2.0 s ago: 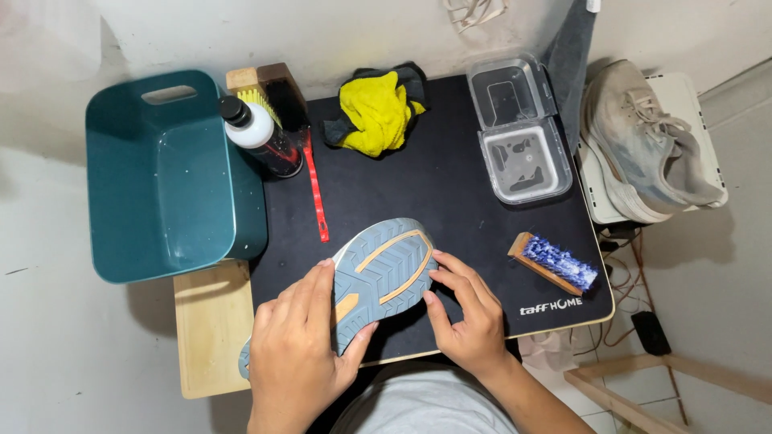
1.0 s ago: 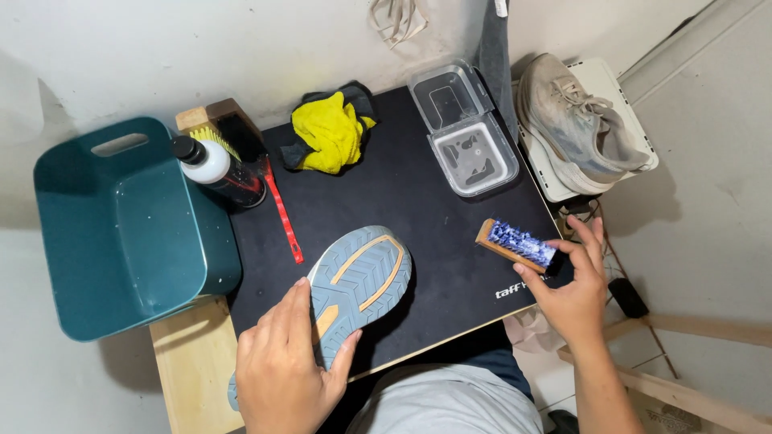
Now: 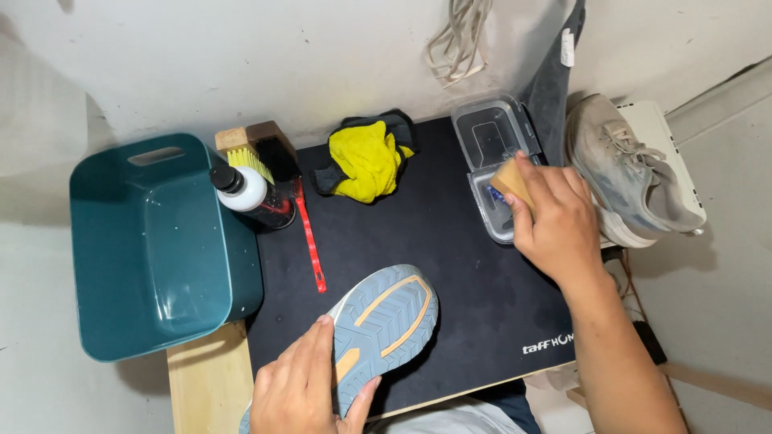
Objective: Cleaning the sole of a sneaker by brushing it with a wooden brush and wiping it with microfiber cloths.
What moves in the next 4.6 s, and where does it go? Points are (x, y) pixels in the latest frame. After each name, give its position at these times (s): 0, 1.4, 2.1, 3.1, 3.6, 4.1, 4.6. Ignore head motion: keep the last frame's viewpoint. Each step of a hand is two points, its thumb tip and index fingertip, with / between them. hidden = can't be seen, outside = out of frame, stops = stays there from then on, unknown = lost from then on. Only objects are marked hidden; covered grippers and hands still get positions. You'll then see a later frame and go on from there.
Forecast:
sneaker with blue and orange sole: (362, 340) (361, 337) (360, 341) (357, 340) (350, 344) (334, 360) (332, 362)
wooden brush with blue bristles: (511, 184) (527, 180) (542, 182) (546, 179) (534, 187) (528, 186) (555, 186)
left hand: (377, 373)/(325, 320) (379, 372)/(328, 316) (376, 375)/(328, 322) (376, 372)/(328, 322) (368, 380)/(328, 331) (352, 393)/(320, 346) (354, 395)/(318, 347)
right hand: (514, 195)/(517, 154) (528, 187)/(549, 154) (546, 197)/(577, 164) (534, 199)/(585, 170) (531, 204)/(558, 180) (526, 203)/(546, 175) (578, 207)/(560, 155)

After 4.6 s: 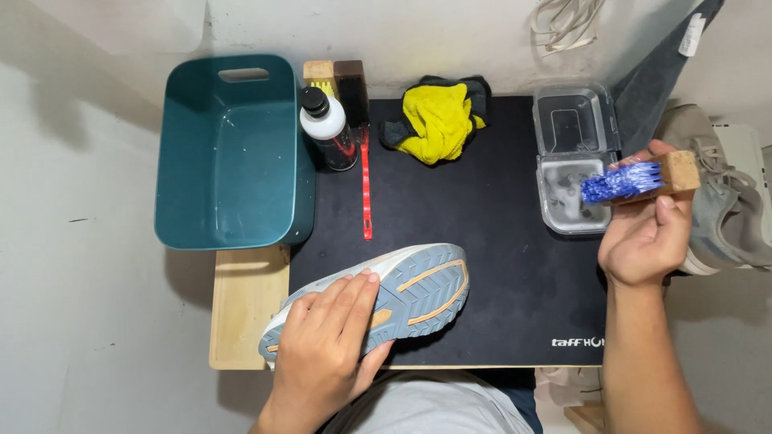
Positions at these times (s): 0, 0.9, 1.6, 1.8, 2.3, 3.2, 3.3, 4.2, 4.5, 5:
sneaker with blue and orange sole: (381, 297) (373, 299) (355, 289) (361, 301) (353, 287) (365, 300) (367, 306) (363, 289) (368, 304) (367, 300)
wooden brush with blue bristles: (639, 181) (598, 203) (378, 304) (416, 267) (381, 304) (444, 244) (442, 259) (403, 291) (448, 260) (412, 294)
left hand: (394, 332)/(372, 279) (377, 340)/(350, 279) (348, 338)/(347, 289) (377, 345)/(349, 290) (351, 338)/(349, 293) (380, 341)/(350, 294) (380, 343)/(351, 293) (375, 340)/(352, 293) (383, 341)/(354, 294) (371, 342)/(355, 295)
right hand: (665, 202)/(655, 147) (597, 210)/(595, 192) (345, 347)/(363, 304) (379, 278)/(401, 257) (343, 341)/(364, 300) (410, 250)/(427, 243) (409, 253)/(425, 248) (370, 291)/(385, 277) (415, 249)/(430, 249) (385, 289)/(394, 279)

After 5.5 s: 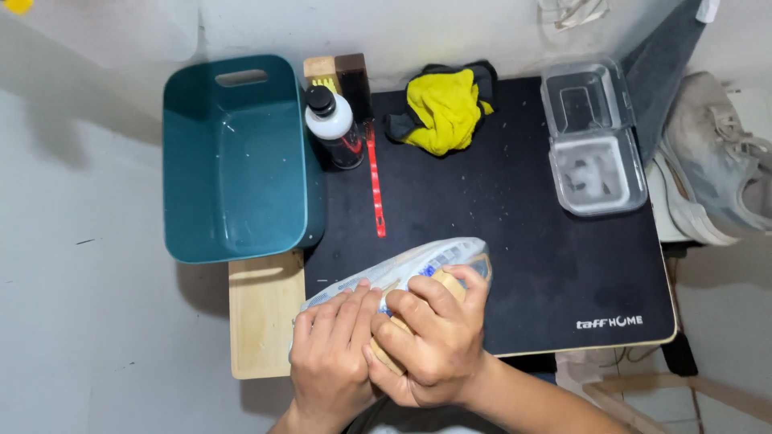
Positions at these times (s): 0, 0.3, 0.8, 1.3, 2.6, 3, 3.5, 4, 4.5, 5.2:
sneaker with blue and orange sole: (391, 285) (400, 305) (399, 288) (405, 275) (392, 270) (398, 268) (390, 285) (396, 304) (377, 296) (376, 291)
wooden brush with blue bristles: (416, 311) (489, 266) (448, 296) (440, 297) (425, 290) (421, 298) (436, 284) (460, 272) (402, 325) (403, 314)
left hand: (383, 340)/(379, 296) (415, 344)/(380, 297) (411, 339)/(384, 293) (408, 335)/(389, 291) (390, 329)/(384, 289) (384, 324)/(385, 289) (396, 338)/(382, 292) (418, 340)/(374, 297) (367, 349)/(354, 296) (384, 348)/(359, 302)
right hand: (385, 342)/(398, 311) (472, 255)/(476, 258) (420, 300)/(431, 289) (406, 321)/(419, 301) (382, 321)/(402, 309) (392, 319)/(409, 306) (393, 326)/(409, 308) (423, 315)/(449, 255) (376, 351)/(391, 303) (381, 331)/(401, 291)

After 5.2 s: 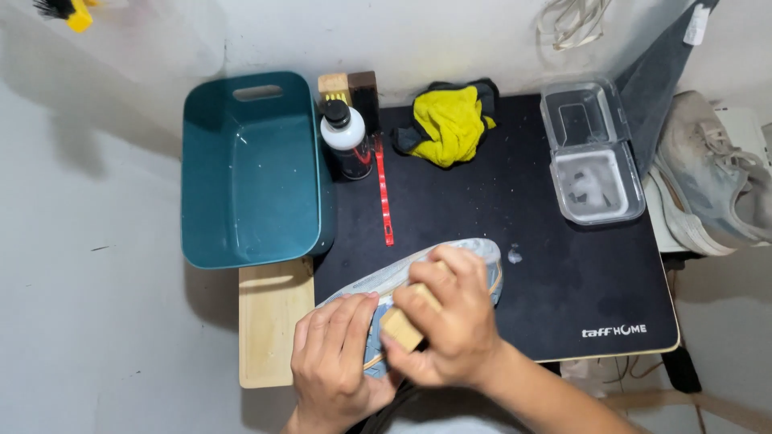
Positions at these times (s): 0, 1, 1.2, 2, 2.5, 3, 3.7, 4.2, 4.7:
sneaker with blue and orange sole: (388, 289) (413, 300) (411, 299) (418, 294) (421, 280) (424, 282) (423, 297) (423, 277) (420, 287)
wooden brush with blue bristles: (417, 309) (482, 282) (457, 309) (489, 278) (440, 316) (430, 330) (481, 285) (426, 324) (460, 306)
left hand: (397, 344)/(372, 300) (418, 344)/(384, 305) (409, 344)/(383, 303) (412, 341)/(385, 302) (417, 340)/(387, 302) (401, 345)/(386, 301) (415, 335)/(388, 299) (397, 338)/(388, 299) (410, 335)/(387, 300)
right hand: (397, 325)/(415, 287) (455, 293)/(464, 272) (438, 308)/(449, 285) (465, 279)/(475, 265) (421, 321)/(436, 300) (413, 349)/(415, 327) (457, 274)/(469, 261) (406, 330)/(418, 305) (437, 308)/(450, 288)

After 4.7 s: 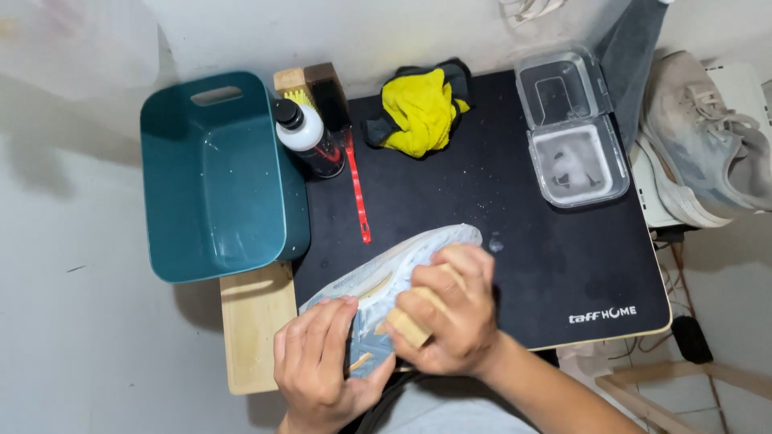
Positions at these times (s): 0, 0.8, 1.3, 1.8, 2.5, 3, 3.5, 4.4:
wooden brush with blue bristles: (422, 309) (393, 324) (432, 312) (456, 272) (385, 349) (397, 322) (448, 264) (462, 238)
left hand: (378, 339)/(352, 304) (366, 347)/(351, 303) (387, 348)/(351, 306) (386, 340)/(348, 305) (362, 359)/(349, 306) (370, 350)/(348, 304) (387, 340)/(348, 305) (385, 339)/(346, 306)
right hand: (397, 312)/(412, 290) (370, 344)/(382, 320) (407, 306)/(415, 296) (432, 276)/(446, 261) (364, 370)/(377, 342) (384, 324)/(391, 303) (425, 264)/(442, 249) (445, 231)/(460, 223)

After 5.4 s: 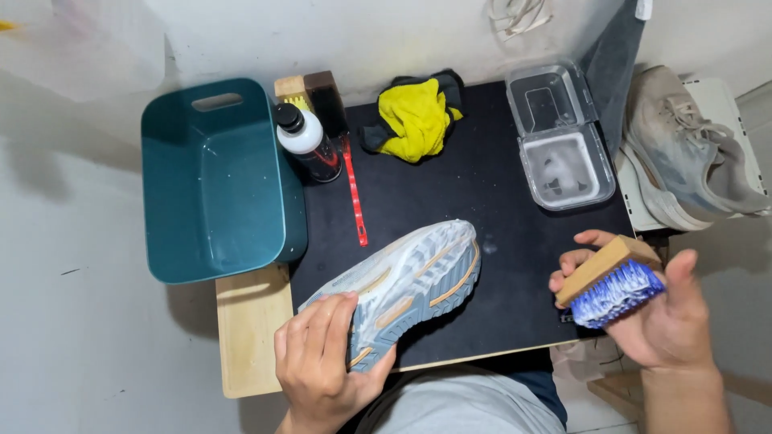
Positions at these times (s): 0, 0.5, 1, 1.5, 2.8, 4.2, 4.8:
sneaker with blue and orange sole: (392, 289) (397, 295) (387, 299) (380, 297) (374, 305) (378, 300) (369, 303)
wooden brush with blue bristles: (609, 282) (584, 281) (583, 270) stops
yellow and grey microfiber cloth: (413, 117) (413, 117) (413, 117) (420, 130) (447, 257) (460, 247) (449, 248)
right hand: (677, 258)/(583, 247) (599, 302)/(581, 259) (477, 137)/(473, 126) (458, 126)/(453, 97) (462, 288)/(443, 274) (422, 240)/(418, 235) (406, 245)/(410, 238)

